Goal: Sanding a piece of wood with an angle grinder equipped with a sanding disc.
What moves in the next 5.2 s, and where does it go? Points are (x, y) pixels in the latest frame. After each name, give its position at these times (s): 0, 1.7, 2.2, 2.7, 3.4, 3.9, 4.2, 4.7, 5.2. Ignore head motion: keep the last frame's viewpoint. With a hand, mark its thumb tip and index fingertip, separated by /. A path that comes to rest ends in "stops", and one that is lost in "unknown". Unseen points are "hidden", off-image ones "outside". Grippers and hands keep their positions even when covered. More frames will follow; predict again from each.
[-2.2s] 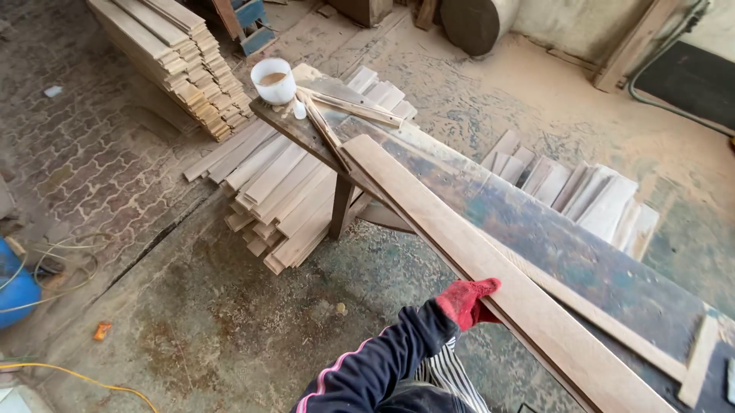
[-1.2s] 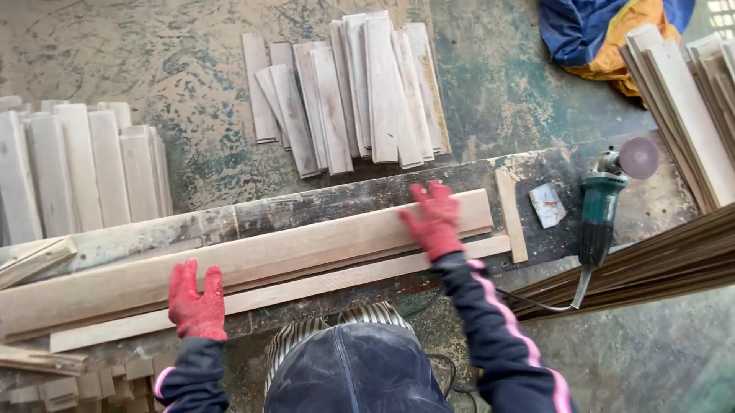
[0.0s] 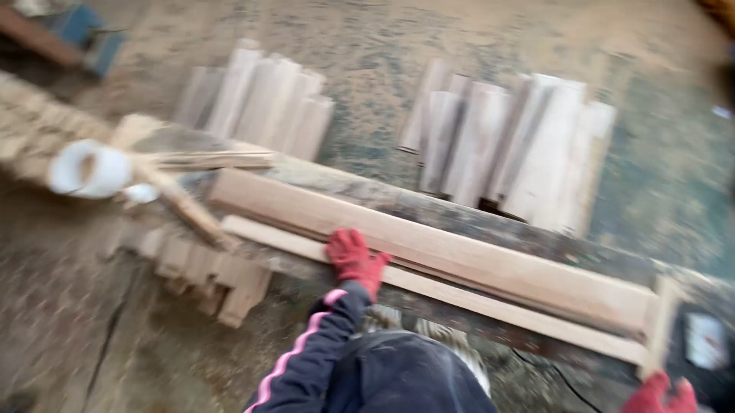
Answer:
long pale wooden planks: (431, 250) (415, 256) (368, 237) stops
teal angle grinder: hidden hidden hidden (546, 403) (300, 399) (293, 312) (319, 256) (339, 251) (339, 248)
left hand: (387, 255)/(356, 234) (610, 353)/(609, 341) (602, 372)/(592, 338) outside/(559, 401) outside/(282, 398) (284, 363)/(298, 311) (322, 293)/(333, 266) (350, 293)/(360, 273) (350, 289)/(358, 269)

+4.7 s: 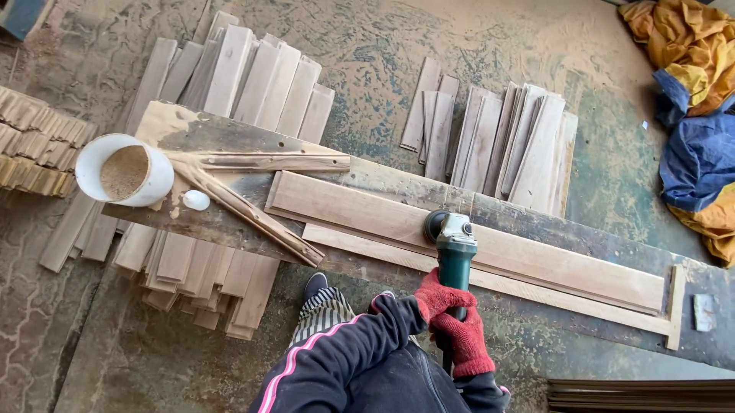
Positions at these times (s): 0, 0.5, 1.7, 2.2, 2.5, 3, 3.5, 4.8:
teal angle grinder: (454, 264) (449, 260) (360, 231) (322, 219) (320, 220) (379, 235) (467, 258) (325, 237)
left hand: (469, 302)/(454, 282) (464, 298)/(449, 278) (382, 263)/(373, 249) (354, 238)/(342, 229) (352, 240)/(338, 232) (403, 262)/(388, 251) (481, 292)/(466, 273) (350, 265)/(341, 249)
right hand: (439, 321)/(444, 310) (434, 317)/(441, 306) (358, 291)/(365, 280) (313, 276)/(326, 263) (311, 280)/(324, 262) (361, 294)/(379, 276) (447, 306)/(458, 302) (310, 294)/(326, 285)

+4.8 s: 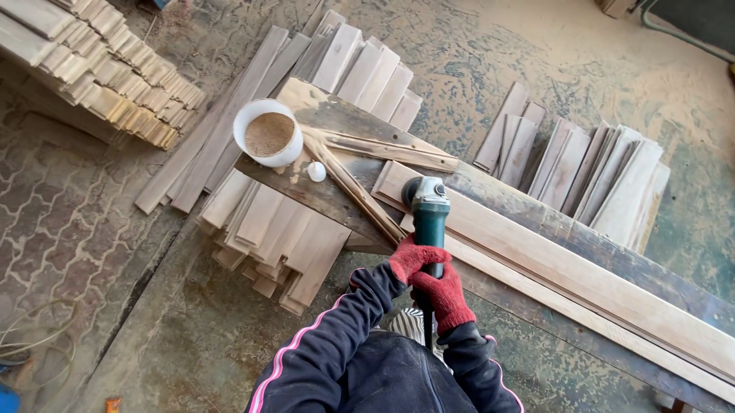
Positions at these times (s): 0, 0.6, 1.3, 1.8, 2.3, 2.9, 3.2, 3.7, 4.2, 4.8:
teal angle grinder: (430, 223) (449, 233) (563, 283) (439, 207) (437, 212) (577, 291) (538, 269) (417, 212) (449, 236) (551, 289)
left hand: (448, 255)/(433, 240) (465, 264)/(448, 251) (564, 318)/(546, 296) (456, 235)/(442, 223) (458, 242)/(441, 229) (573, 325)/(555, 302) (545, 306)/(527, 285) (436, 242)/(420, 230) (469, 258)/(459, 250) (564, 319)/(556, 308)
right hand: (412, 273)/(426, 269) (435, 286)/(448, 282) (533, 322)/(545, 324) (431, 260)/(441, 254) (430, 266)/(440, 260) (544, 325)/(554, 328) (510, 313)/(520, 314) (406, 267)/(419, 260) (434, 294)/(449, 285) (518, 339)/(520, 333)

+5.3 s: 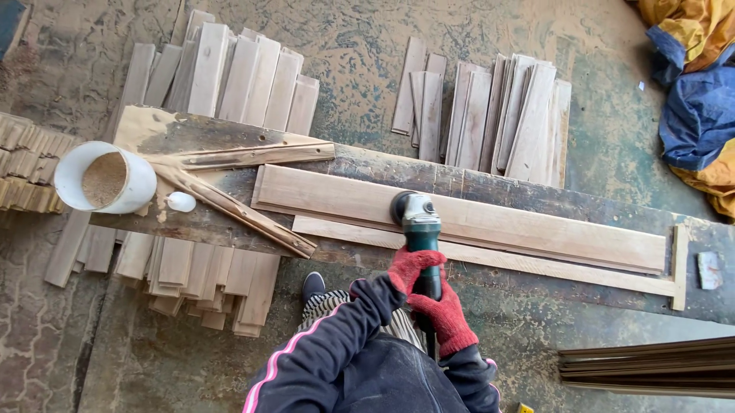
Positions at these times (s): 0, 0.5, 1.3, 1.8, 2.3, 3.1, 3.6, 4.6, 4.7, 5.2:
teal angle grinder: (421, 239) (410, 236) (454, 243) (351, 212) (414, 219) (433, 224) (315, 208) (444, 228) (453, 232) (374, 215)
left hand: (440, 262)/(436, 252) (429, 261)/(423, 251) (469, 268)/(464, 259) (377, 227)/(369, 224) (434, 238)/(425, 231) (448, 243)/(444, 238) (338, 222)/(334, 216) (457, 246)/(453, 240) (465, 250)/(460, 243) (390, 232)/(388, 227)
right hand: (414, 299)/(420, 286) (399, 301)/(408, 286) (435, 302)/(441, 293) (347, 276)/(365, 265) (398, 280)/(415, 273) (421, 282)/(427, 277) (304, 269)/(323, 263) (425, 281)/(429, 280) (432, 283)/(434, 282) (368, 275)/(376, 270)

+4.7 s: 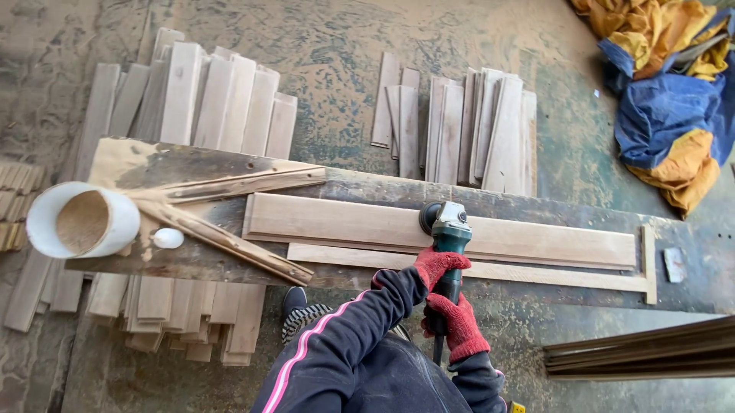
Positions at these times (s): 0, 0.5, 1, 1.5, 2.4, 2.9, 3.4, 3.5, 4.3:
teal angle grinder: (449, 245) (372, 234) (280, 238) (377, 242) (324, 246) (328, 250) (335, 253) (368, 252) (349, 260)
left hand: (463, 263)/(457, 255) (390, 251)/(386, 245) (312, 245)/(307, 241) (393, 261)/(388, 251) (343, 263)/(341, 256) (348, 268)/(346, 261) (355, 272)/(353, 265) (385, 276)/(380, 267) (367, 283)/(364, 273)
right hand: (433, 298)/(434, 296) (371, 295)/(377, 288) (284, 302)/(302, 288) (376, 298)/(379, 298) (331, 300)/(338, 301) (334, 305)/(340, 305) (340, 308)/(346, 310) (369, 310)/(371, 311) (351, 314)/(351, 317)

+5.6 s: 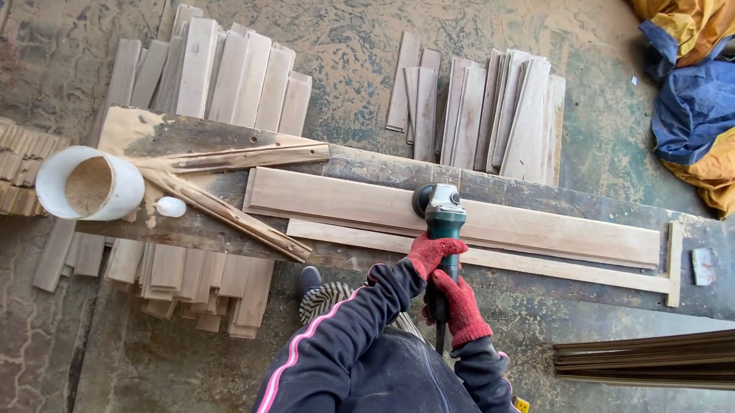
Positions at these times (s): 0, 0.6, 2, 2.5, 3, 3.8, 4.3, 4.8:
teal angle grinder: (443, 228) (362, 215) (469, 241) (458, 246) (460, 240) (337, 211) (300, 214) (426, 231)
left hand: (460, 248)/(449, 240) (388, 229)/(378, 227) (492, 263)/(483, 253) (485, 268)/(478, 261) (483, 261)/(474, 252) (361, 225)/(354, 223) (328, 224)/(323, 226) (442, 247)/(435, 240)
right hand: (435, 272)/(439, 283) (366, 265)/(376, 266) (466, 293)/(463, 291) (464, 302)/(461, 294) (461, 294)/(459, 293) (328, 264)/(343, 264) (295, 271)/(314, 268) (416, 280)/(422, 282)

